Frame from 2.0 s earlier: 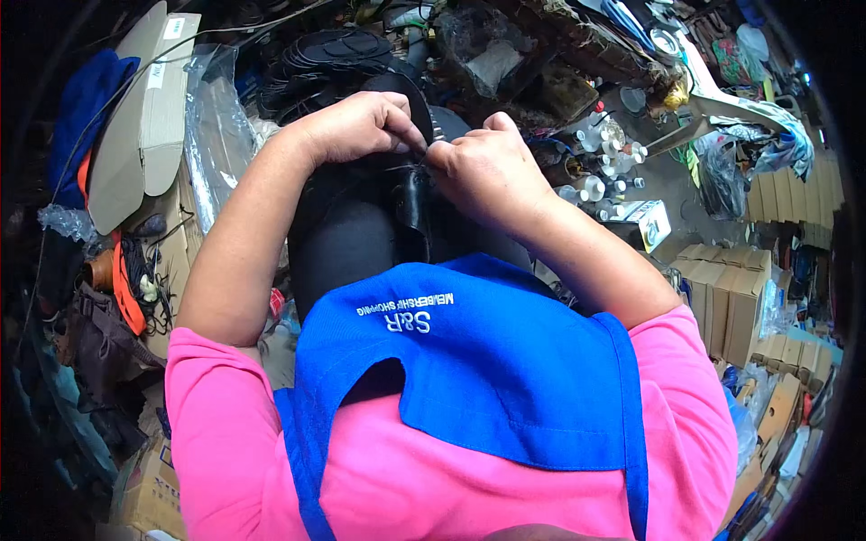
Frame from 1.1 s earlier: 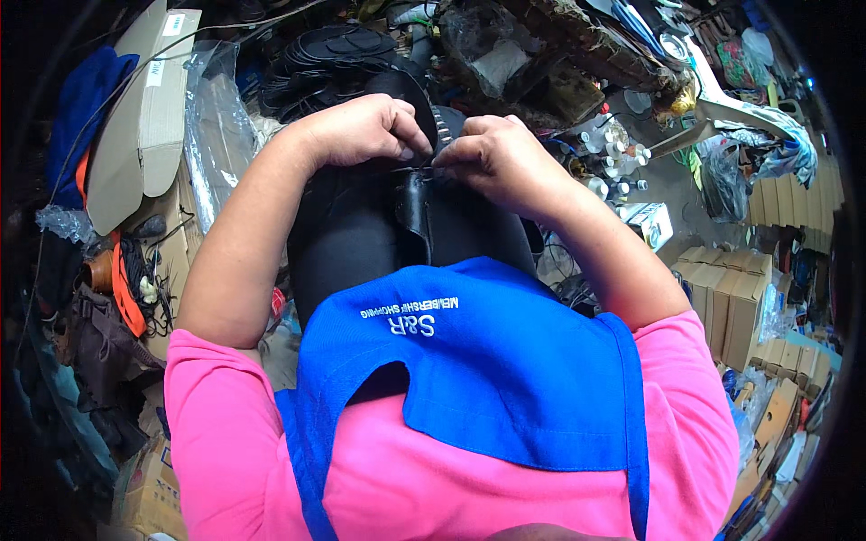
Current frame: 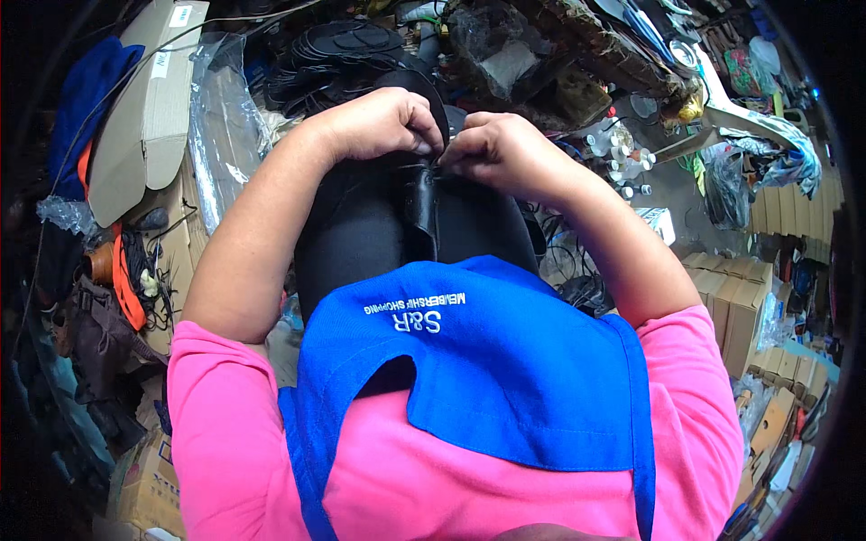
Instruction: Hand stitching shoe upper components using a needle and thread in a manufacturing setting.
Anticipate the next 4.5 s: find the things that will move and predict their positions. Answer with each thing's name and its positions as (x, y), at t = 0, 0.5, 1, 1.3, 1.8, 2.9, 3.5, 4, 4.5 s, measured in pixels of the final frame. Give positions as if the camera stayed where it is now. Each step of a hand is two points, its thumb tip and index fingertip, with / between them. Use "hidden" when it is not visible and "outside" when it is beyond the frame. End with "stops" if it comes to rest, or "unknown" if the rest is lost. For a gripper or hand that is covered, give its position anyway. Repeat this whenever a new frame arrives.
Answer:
black leather shoe upper: (421, 168) (410, 155) (412, 158) (411, 156) (413, 158) (411, 154) (410, 153) (413, 151) (412, 163)
metal stitching needle: (436, 164) (449, 131) (447, 146) (446, 154) (445, 168) (446, 166) (441, 167) (442, 167) hidden
black stitching thread: (411, 166) (434, 164) (315, 220) (315, 218) (313, 216) (314, 215) (315, 214) (317, 213) (356, 166)
left hand: (418, 160)/(435, 155) (422, 201)/(405, 167) (402, 205)/(400, 184) (400, 208)/(408, 199) (401, 206)/(405, 195) (406, 203)/(408, 184) (407, 199)/(408, 183) (415, 200)/(415, 184) (277, 157)/(275, 146)
right hand: (463, 175)/(449, 167) (442, 152)/(445, 136) (461, 166)/(443, 146) (465, 172)/(448, 157) (465, 176)/(454, 165) (467, 173)/(443, 164) (462, 175)/(443, 162) (459, 171)/(453, 163) (469, 193)/(441, 177)

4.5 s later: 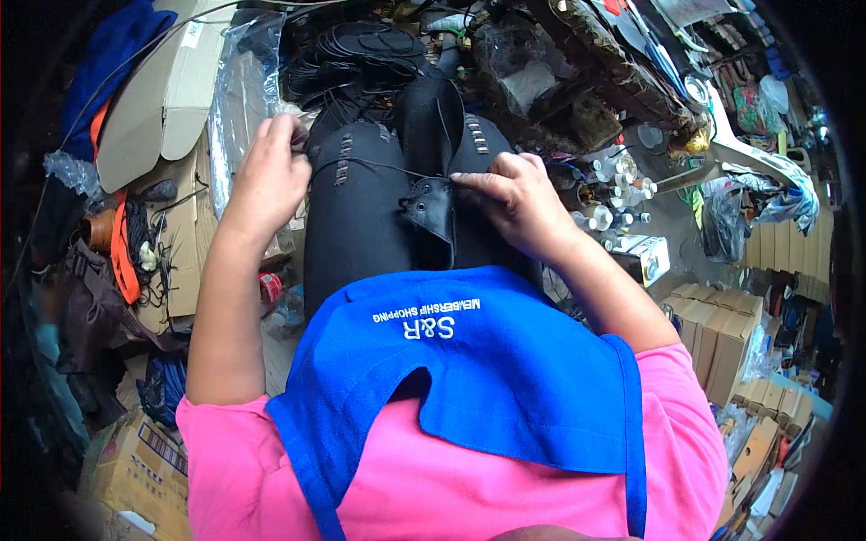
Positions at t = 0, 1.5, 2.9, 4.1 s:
black stitching thread: (375, 164) (434, 178) (418, 172) (416, 168)
left hand: (298, 145)/(297, 134) (401, 181)/(417, 172) (395, 191)/(403, 177) (403, 195)/(404, 185)
right hand: (482, 204)/(457, 185) (498, 183)/(461, 176) (482, 184)/(460, 167) (475, 193)/(456, 178)

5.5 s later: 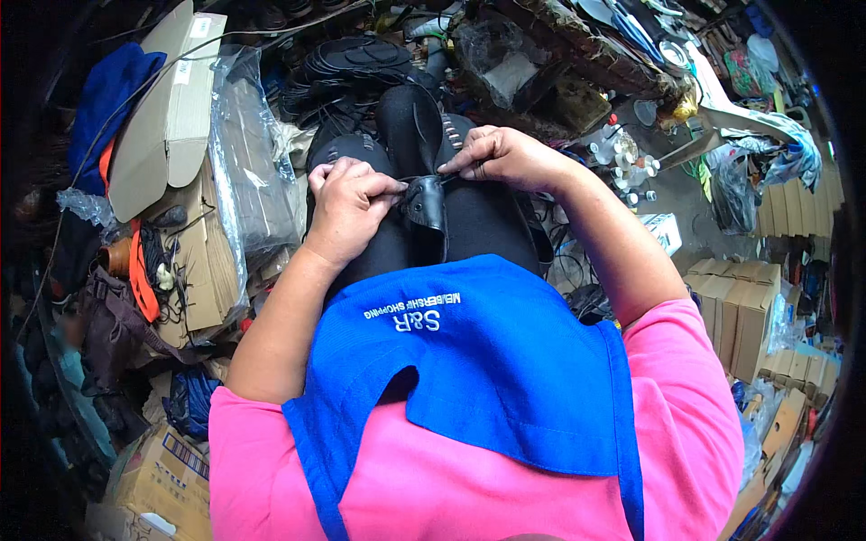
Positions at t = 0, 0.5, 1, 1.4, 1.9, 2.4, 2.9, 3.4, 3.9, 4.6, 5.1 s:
metal stitching needle: (403, 191) (404, 192) (402, 161) (409, 178) (409, 179) (408, 185) (410, 179) (411, 173) (408, 178) (405, 184) (399, 183)
black stitching thread: (409, 177) (405, 174) (404, 171) (399, 161) (400, 159) (404, 161) (400, 180) (406, 159) (406, 177) stops
left hand: (392, 199)/(398, 192) (390, 200)/(395, 190) (374, 188)/(384, 170) (383, 190)/(399, 177) (383, 189)/(397, 180) (394, 191)/(405, 182) (399, 213)/(401, 197) (396, 179)/(394, 167) (398, 203)/(398, 194) (386, 192)/(389, 181) (392, 210)/(397, 194)

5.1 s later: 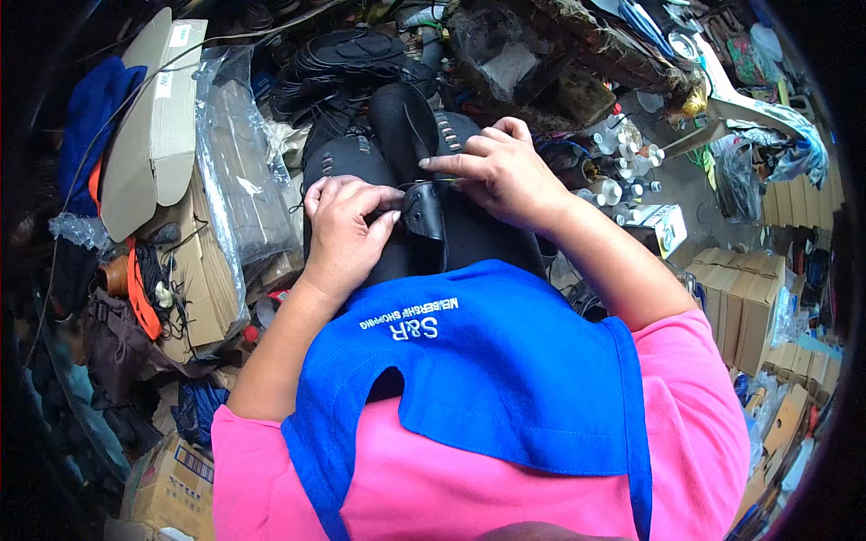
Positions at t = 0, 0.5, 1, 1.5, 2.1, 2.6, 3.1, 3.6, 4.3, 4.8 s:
metal stitching needle: (445, 183) (447, 184) (440, 187) (446, 188) (444, 186) (441, 189) (440, 191) (445, 187) (456, 182) (528, 146)
metal stitching needle: (397, 188) (391, 187) (400, 185) (408, 188) (418, 180) (409, 195) hidden hidden (382, 203) (337, 161)
black stitching thread: (406, 185) (414, 185) (402, 179) (405, 179) (410, 168) (399, 169) (397, 170) (398, 174) (413, 174) (459, 182)
left hand: (390, 217)/(395, 201) (367, 211)/(370, 196) (370, 201)/(386, 185) (376, 203)/(396, 188) (384, 185)/(402, 179) (389, 210)/(399, 195) (386, 220)/(401, 201) (386, 217)/(400, 199) (345, 204)/(359, 186) (302, 200)/(293, 154)
right hand: (461, 187)/(437, 167) (467, 195)/(449, 175) (466, 190)/(445, 182) (472, 181)/(447, 177) (469, 182)/(442, 174) (463, 189)/(442, 181) (473, 185)/(441, 183) (472, 187)/(446, 184) (483, 178)/(465, 174) (547, 155)/(544, 153)

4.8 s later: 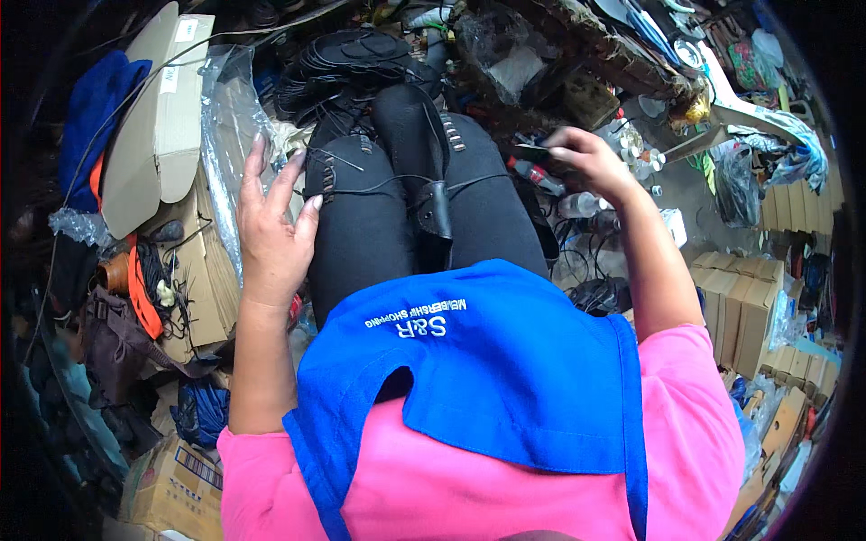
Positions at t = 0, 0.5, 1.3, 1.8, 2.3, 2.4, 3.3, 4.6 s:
black leather shoe upper: (421, 173) (426, 154) (392, 163) (418, 153) (429, 181) stops
metal stitching needle: (532, 147) (439, 116) (411, 145) (423, 154) (468, 162) (456, 173) (453, 186) (446, 180)
black stitching thread: (463, 183) (434, 178) (380, 170) (415, 177) (454, 187) (453, 188) (443, 188) (442, 187)
left hand: (307, 199)/(299, 152) (410, 139)/(398, 92) (364, 150)/(354, 141) (386, 138)/(380, 109) (428, 166)/(437, 142) (430, 163)/(435, 141) (431, 172)/(435, 156) (419, 171)/(445, 161)
right hand: (551, 156)/(548, 154) (445, 142)/(443, 110) (406, 162)/(418, 142) (430, 168)/(451, 163) (483, 168)/(479, 163) (474, 177)/(472, 167) (467, 192)/(462, 180) (463, 192)/(459, 182)

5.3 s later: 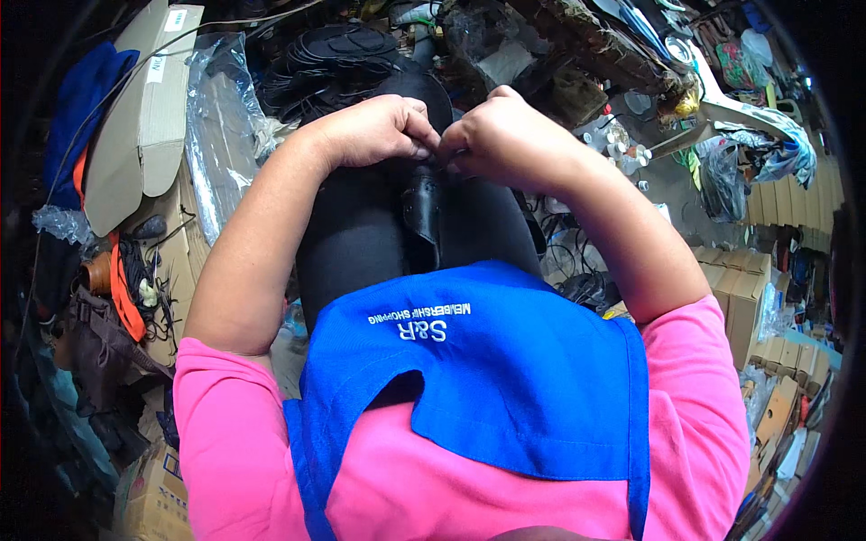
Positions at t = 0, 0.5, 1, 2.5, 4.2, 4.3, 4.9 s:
metal stitching needle: (447, 173) (453, 173) (439, 175) (429, 167) (430, 174) stops
black stitching thread: (443, 181) (449, 183) (433, 182) (256, 212) (423, 174) (427, 176) (441, 182)
left hand: (422, 161)/(437, 154) (414, 176)/(434, 157) (413, 180)/(430, 162) (151, 176)/(157, 150) (379, 180)/(390, 168) (387, 179)/(402, 169) (384, 179)/(401, 171)
right hand: (458, 170)/(447, 160) (474, 180)/(453, 171) (452, 183)/(444, 173) (472, 190)/(447, 172) (474, 187)/(446, 177) (477, 179)/(445, 173) (485, 175)/(447, 170)

